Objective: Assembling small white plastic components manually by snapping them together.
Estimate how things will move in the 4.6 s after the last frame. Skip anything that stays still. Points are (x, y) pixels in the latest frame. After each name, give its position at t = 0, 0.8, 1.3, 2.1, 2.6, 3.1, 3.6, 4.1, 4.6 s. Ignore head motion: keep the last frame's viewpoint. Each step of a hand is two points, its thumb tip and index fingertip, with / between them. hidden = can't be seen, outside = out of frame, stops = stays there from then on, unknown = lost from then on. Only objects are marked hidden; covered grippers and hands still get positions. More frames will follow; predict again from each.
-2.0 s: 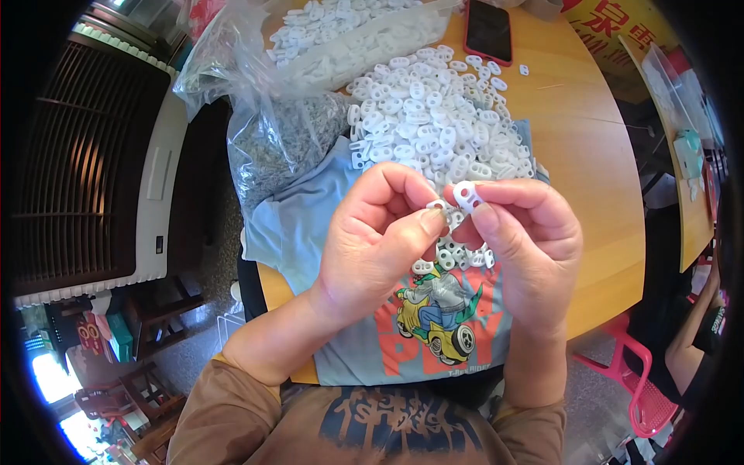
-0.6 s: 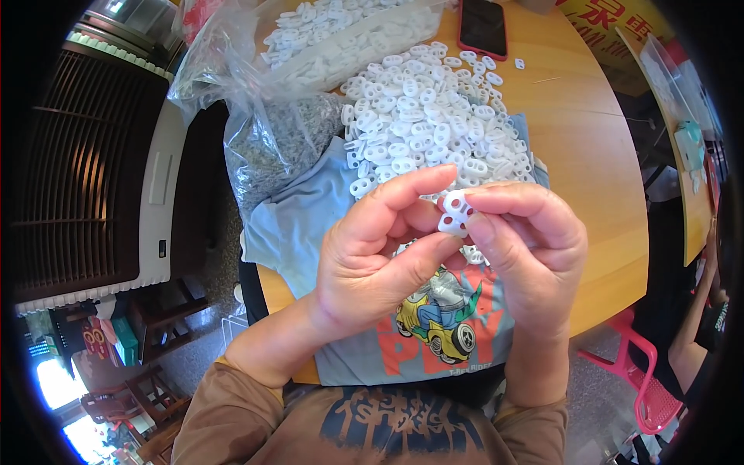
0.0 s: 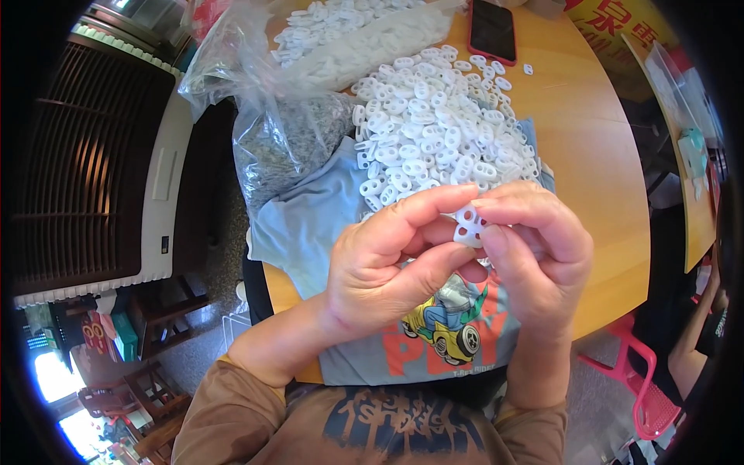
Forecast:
white plastic cord lock housing: (466, 235) (471, 246) (470, 236) (458, 235) (460, 244) (236, 193) (239, 341) (249, 348) (137, 171)
left hand: (454, 257)/(464, 183) (453, 265)/(468, 195) (451, 258)/(464, 187) (442, 262)/(453, 217) (450, 262)/(452, 215) (222, 205)/(230, 180) (235, 342)/(235, 336) (245, 350)/(245, 345) (131, 189)/(134, 160)
right hand: (484, 232)/(488, 211) (480, 264)/(487, 218) (472, 250)/(479, 206) (466, 249)/(469, 219) (463, 264)/(473, 220) (571, 185)/(558, 142) (586, 154)/(575, 126) (590, 152)/(583, 135) (582, 156)/(571, 140)

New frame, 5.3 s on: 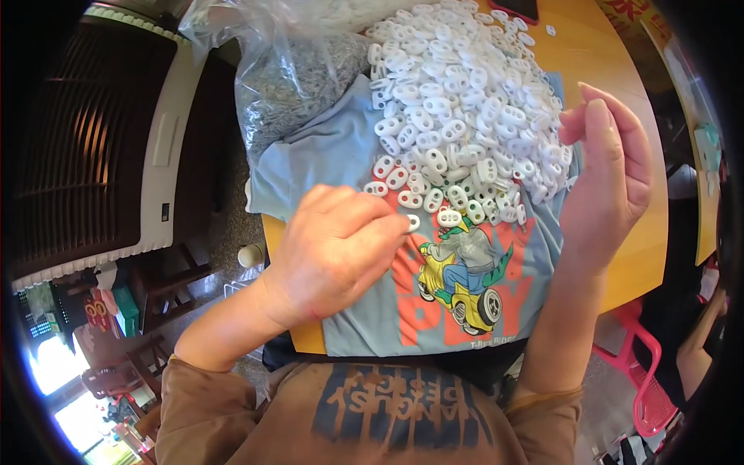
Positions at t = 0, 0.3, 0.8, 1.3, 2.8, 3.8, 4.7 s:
white plastic cord lock housing: hidden hidden hidden (422, 184) (521, 218) (517, 213) (511, 201)
left hand: (388, 239)/(402, 222) (397, 227)/(403, 212) (394, 196)/(419, 175) (404, 190)/(417, 177) (514, 210)/(522, 201) (511, 207)/(519, 194) (493, 201)/(515, 174)
right hand: (601, 111)/(590, 92) (587, 110)/(577, 92) (584, 108)/(572, 92) (563, 129)/(551, 116) (532, 250)/(535, 247) (538, 251)/(546, 250) (528, 213)/(545, 188)

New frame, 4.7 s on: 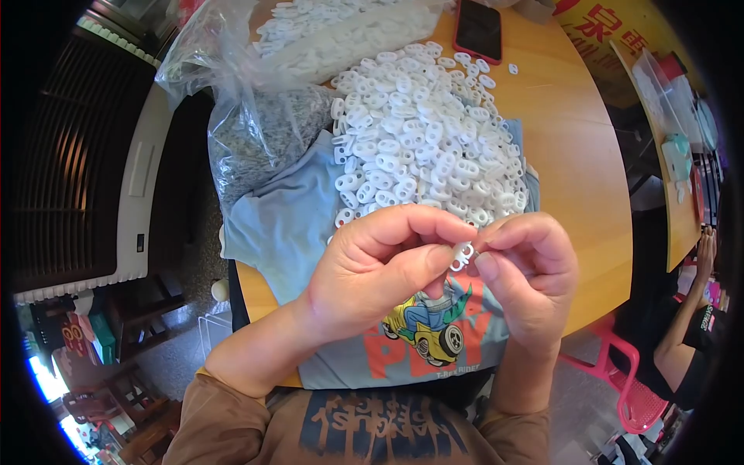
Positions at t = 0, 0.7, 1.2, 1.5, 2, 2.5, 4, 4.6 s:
white plastic cord lock housing: (462, 256) (476, 253) (451, 235) (453, 239) (463, 263) (462, 259) (461, 245) (467, 249)
left hand: (444, 257)/(465, 230) (454, 265)/(478, 237) (437, 238)/(451, 229) (449, 248)/(458, 234) (458, 272)/(466, 262) (455, 272)/(459, 264) (447, 250)/(454, 236) (446, 256)/(456, 245)

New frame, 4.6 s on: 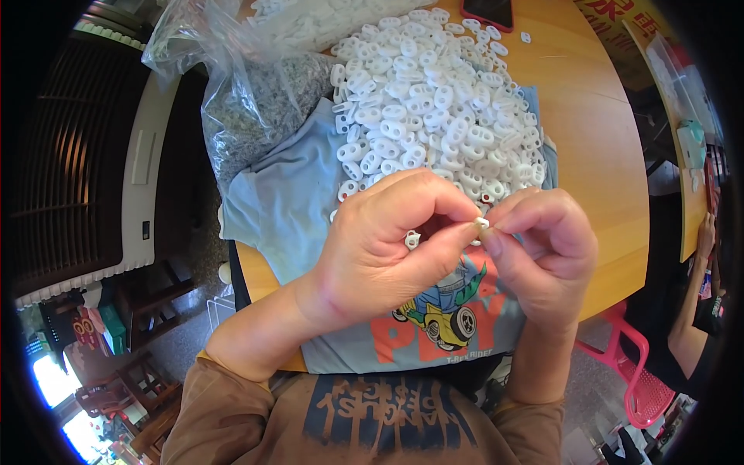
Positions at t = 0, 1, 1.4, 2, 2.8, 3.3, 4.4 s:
white plastic cord lock housing: (481, 223) (468, 210) (466, 211) (445, 182) (423, 185) (438, 186) (464, 206)
white plastic cord lock plunger: hidden hidden hidden hidden (496, 144) (530, 166) (501, 214)
left hand: (458, 231)/(469, 218) (456, 211)/(461, 203) (455, 215)/(459, 207) (433, 186)/(437, 176) (412, 181)/(413, 173) (424, 185)/(427, 180) (450, 206)/(449, 195)
right hand: (488, 240)/(507, 224) (482, 227)/(490, 218) (479, 222)/(483, 219) (539, 166)/(548, 139) (510, 163)/(519, 149) (528, 184)/(532, 162) (510, 216)/(495, 205)

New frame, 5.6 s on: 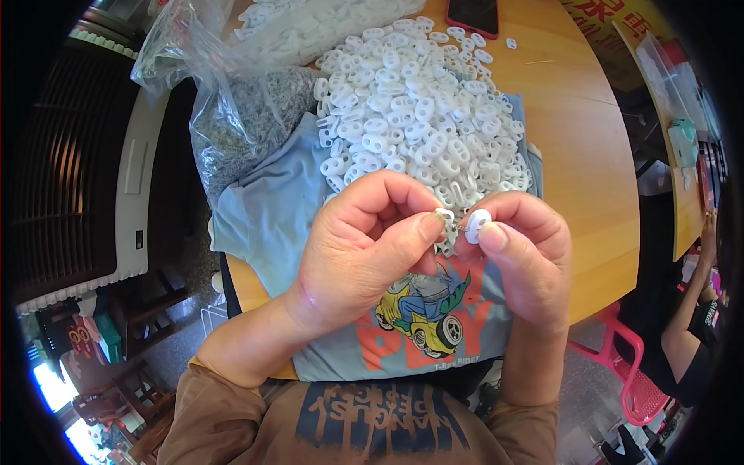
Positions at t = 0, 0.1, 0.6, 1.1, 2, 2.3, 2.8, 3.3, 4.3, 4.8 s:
white plastic cord lock housing: (445, 220) (445, 220) (444, 217) (451, 218) (452, 222) (453, 223) (460, 232) (458, 234) (464, 233) (460, 224)
right hand: (486, 226)/(474, 221) (486, 226)/(472, 220) (471, 227)/(468, 223) (475, 228)/(466, 217) (479, 234)/(481, 194) (474, 238)/(477, 193) (479, 238)/(478, 195) (469, 246)/(471, 203) (463, 246)/(472, 202) (465, 242)/(467, 207)

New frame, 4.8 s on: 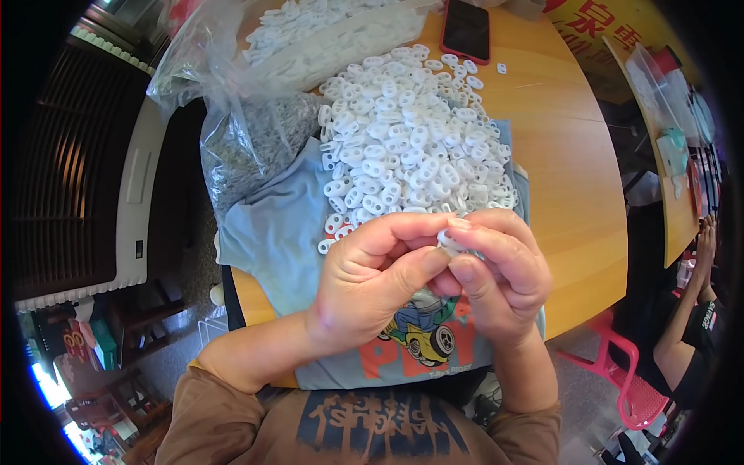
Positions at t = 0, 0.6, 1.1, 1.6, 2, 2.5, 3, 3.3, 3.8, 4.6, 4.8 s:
white plastic cord lock housing: (450, 242) (449, 251) (450, 265) (445, 262) (442, 254) (439, 228) hidden hidden hidden hidden hidden
white plastic cord lock plunger: (455, 238) (452, 239) (450, 253) (446, 255) (442, 247) hidden hidden hidden hidden hidden hidden
left hand: (433, 258)/(448, 220) (426, 258)/(441, 215) (428, 280)/(441, 233) (427, 280)/(436, 242) (417, 269)/(432, 234) (425, 223)/(434, 209) outside (405, 265)/(420, 251) (421, 268)/(433, 248) (423, 260)/(438, 260) (394, 270)/(404, 263)
right hand: (455, 257)/(456, 227) (443, 270)/(459, 222) (444, 285)/(458, 236) (439, 284)/(453, 244) (435, 273)/(453, 234) (498, 237)/(503, 209) (554, 192)/(537, 179) (583, 195)/(557, 172) (582, 194)/(554, 176) (559, 188)/(539, 180) (504, 213)/(491, 208)

